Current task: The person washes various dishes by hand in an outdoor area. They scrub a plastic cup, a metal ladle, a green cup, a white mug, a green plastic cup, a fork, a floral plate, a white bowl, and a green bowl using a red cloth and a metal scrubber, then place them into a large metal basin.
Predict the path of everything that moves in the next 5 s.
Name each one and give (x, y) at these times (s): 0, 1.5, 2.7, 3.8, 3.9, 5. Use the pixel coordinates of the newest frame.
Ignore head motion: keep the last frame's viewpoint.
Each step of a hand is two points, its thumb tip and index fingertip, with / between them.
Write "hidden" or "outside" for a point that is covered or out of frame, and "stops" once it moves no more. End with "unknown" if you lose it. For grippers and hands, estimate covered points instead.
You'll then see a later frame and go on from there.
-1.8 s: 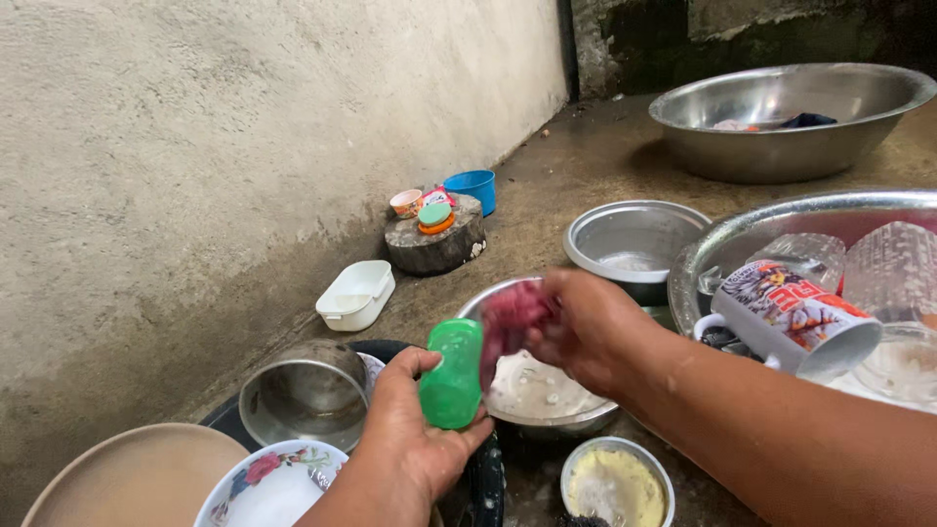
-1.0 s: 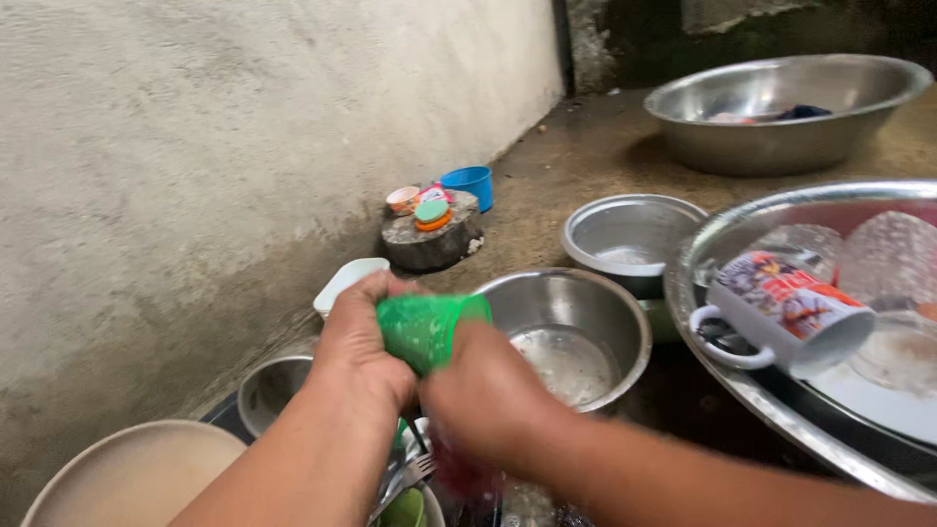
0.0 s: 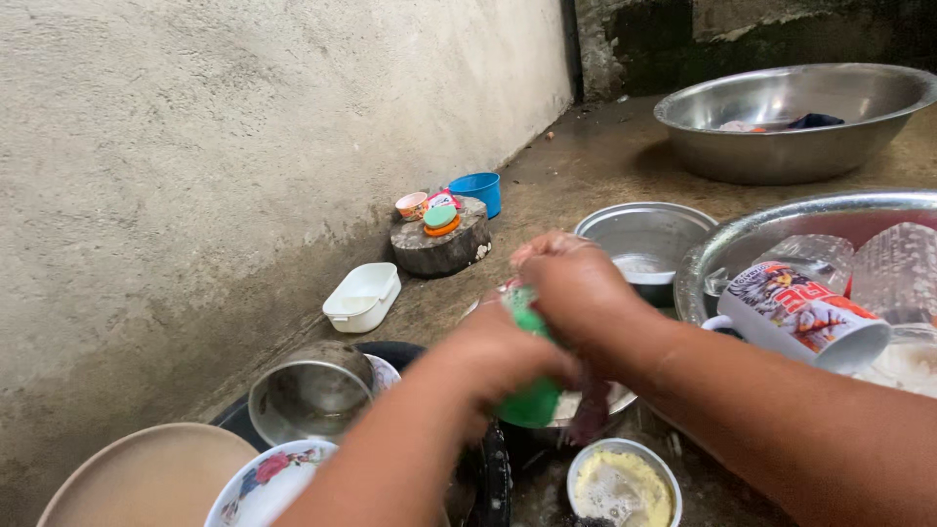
green plastic cup: (527, 366) (554, 332) (729, 286) (775, 329) stops
red cloth: (590, 403) (610, 384) (749, 402) (567, 380) (462, 424) (423, 451)
metal spoon and fork: (416, 476) (416, 476) (416, 476) (416, 476) (409, 474) (380, 462)
left hand: (568, 385)/(555, 347) (579, 404)/(539, 302) (748, 311)/(763, 318) (512, 366)/(527, 372) (434, 417)/(448, 418) (396, 473)/(379, 482)
right hand: (525, 259)/(514, 260) (541, 254)/(536, 263) (729, 333)/(740, 319) (546, 361)/(542, 364) (456, 385)/(446, 385) (426, 397)/(419, 410)

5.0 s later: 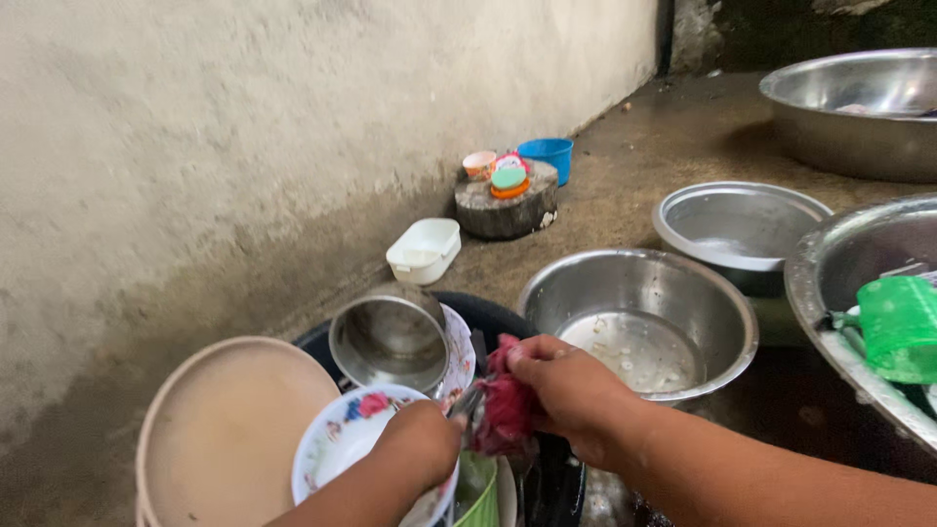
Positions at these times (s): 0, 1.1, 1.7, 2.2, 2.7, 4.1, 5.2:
red cloth: (505, 403) (576, 333) (598, 347) (631, 291) (626, 268) (846, 249) (485, 435)
metal spoon and fork: (466, 405) (577, 286) (622, 300) (594, 293) (612, 301) outside hidden
white floral bowl: (359, 451) (359, 451) (359, 451) (359, 451) (359, 451) hidden (383, 460)
left hand: (461, 423)/(442, 429) (563, 347)/(572, 333) (602, 361)/(567, 334) (561, 333)/(569, 347) (610, 372)/(614, 385) (871, 327)/(877, 342) (449, 425)/(463, 396)
right hand: (512, 349)/(502, 362) (598, 284)/(594, 262) (616, 297)/(603, 289) (623, 253)/(610, 253) (624, 269)/(643, 266) (852, 253)/(852, 244) (480, 412)/(484, 409)

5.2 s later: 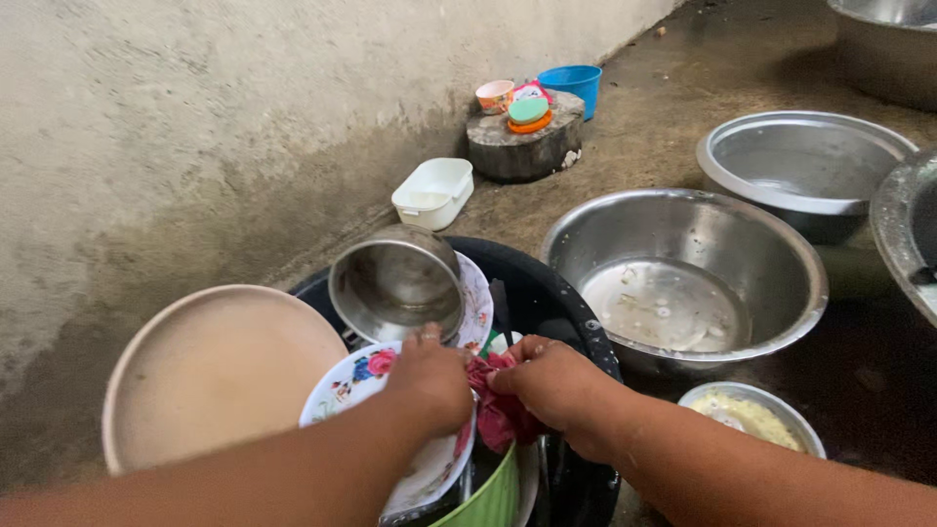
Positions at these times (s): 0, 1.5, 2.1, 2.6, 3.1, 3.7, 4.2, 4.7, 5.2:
red cloth: (498, 401) (572, 221) (556, 127) (578, 135) (609, 129) (549, 143) (568, 87) outside outside
white floral bowl: (384, 425) (660, 167) (815, 154) (808, 181) outside outside (673, 87) outside hidden
left hand: (456, 389)/(471, 357) (494, 64)/(528, 151) (540, 1)/(593, 127) (531, 7)/(594, 109) outside outside outside/(594, 90) (657, 152)/(639, 177) outside
right hand: (492, 377)/(497, 373) (569, 229)/(588, 199) (576, 159)/(549, 112) (581, 76)/(537, 115) (622, 93)/(574, 131) (544, 157)/(507, 136) (564, 173)/(501, 121) (789, 30)/(766, 15) outside

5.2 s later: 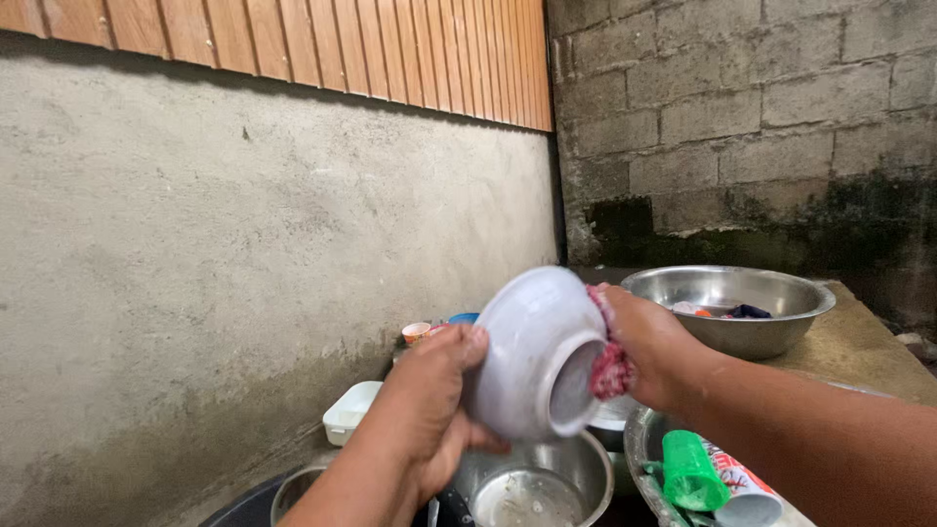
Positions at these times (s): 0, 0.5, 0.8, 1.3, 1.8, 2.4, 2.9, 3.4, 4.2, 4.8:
red cloth: (609, 359) (583, 338) (526, 431) (522, 446) (496, 321) (472, 385) (503, 371) (502, 350) (739, 442) outside
white floral bowl: (537, 356) (510, 365) (495, 431) (491, 441) (481, 394) (435, 391) (453, 400) (467, 400) (686, 471) outside
left hand: (474, 335)/(500, 338) (443, 344)/(471, 354) (478, 357)/(501, 367) (481, 374)/(507, 387) (446, 365)/(474, 370) (387, 370)/(427, 363) (403, 385)/(436, 385) (400, 380)/(414, 394) (642, 441)/(658, 435) (641, 462)/(636, 425)
right hand: (599, 287)/(573, 303) (542, 278)/(524, 289) (460, 319)/(455, 301) (459, 324)/(468, 325) (517, 309)/(494, 321) (487, 378)/(500, 385) (521, 363)/(532, 370) (507, 341)/(524, 350) (672, 443)/(670, 436) (639, 478)/(658, 473)

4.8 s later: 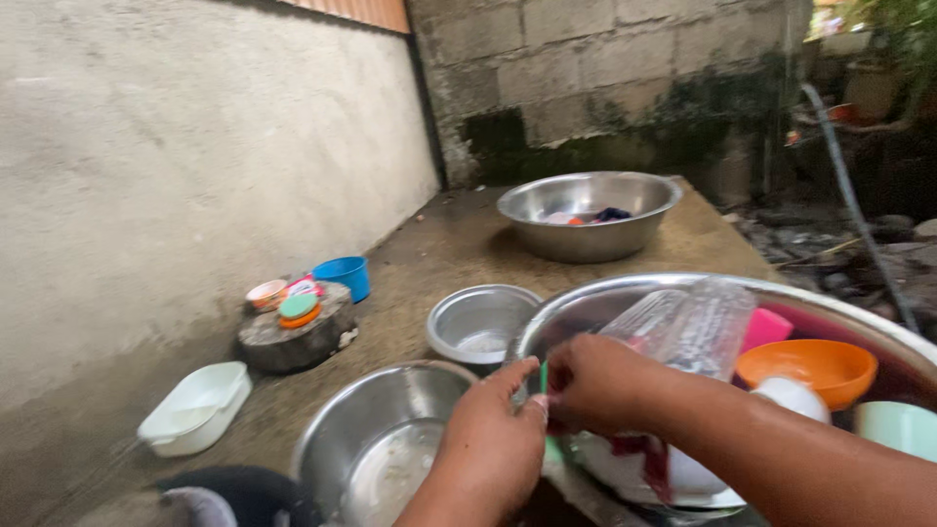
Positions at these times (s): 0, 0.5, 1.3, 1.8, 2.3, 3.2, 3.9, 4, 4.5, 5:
red cloth: (641, 451) (424, 514) outside outside (211, 465) (207, 370) (384, 381) (391, 394) (399, 365) (300, 354)
light green ribbed bowl: hidden outside outside outside outside (235, 504) (233, 426) (231, 425) (240, 416) (216, 450)
left hand: (537, 397)/(529, 355) (326, 445)/(343, 428) outside outside (205, 513)/(213, 512) (208, 412)/(247, 429) (123, 383)/(194, 362) (114, 395)/(187, 385) (121, 389)/(220, 375) (120, 435)/(205, 434)
right hand: (537, 411)/(555, 400) (333, 466)/(344, 456) outside outside (205, 467)/(214, 455) (212, 339)/(202, 345) (322, 303)/(299, 306) (321, 285)/(300, 294) (367, 287)/(340, 300) (279, 359)/(288, 366)

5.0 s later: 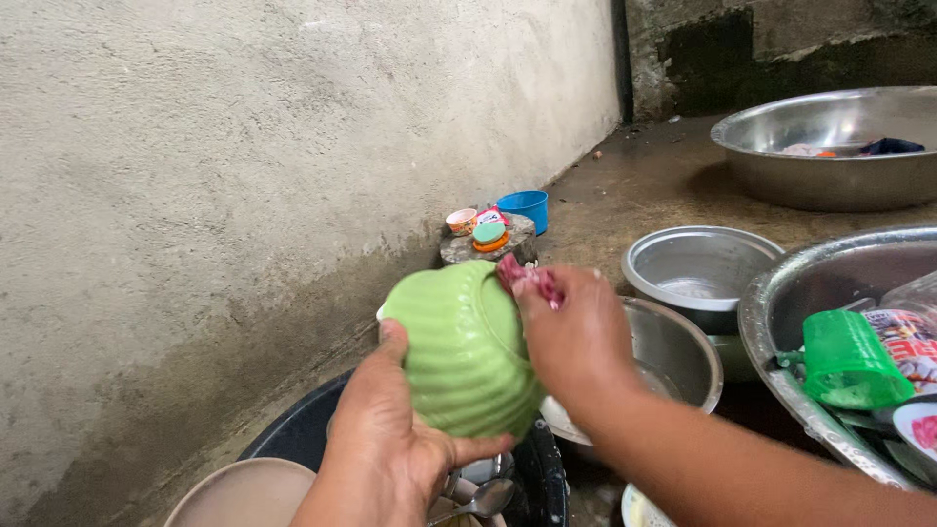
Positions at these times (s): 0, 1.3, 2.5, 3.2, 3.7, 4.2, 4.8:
red cloth: (527, 281) (560, 257) (623, 350) (565, 339) (512, 299) (548, 260) (468, 289)
light green ribbed bowl: (463, 351) (469, 322) (514, 313) (560, 385) (548, 363) (584, 375) (570, 374)
left hand: (393, 325)/(442, 337) (386, 276)/(433, 306) (419, 263)/(464, 296) (467, 312)/(513, 315) (453, 282)/(495, 303) (518, 314)/(515, 302) (519, 334)/(536, 331)
right hand: (512, 282)/(513, 290) (533, 228)/(546, 246) (579, 229)/(567, 236) (514, 282)/(511, 294) (494, 327)/(497, 313) (532, 270)/(533, 254) (479, 307)/(478, 283)

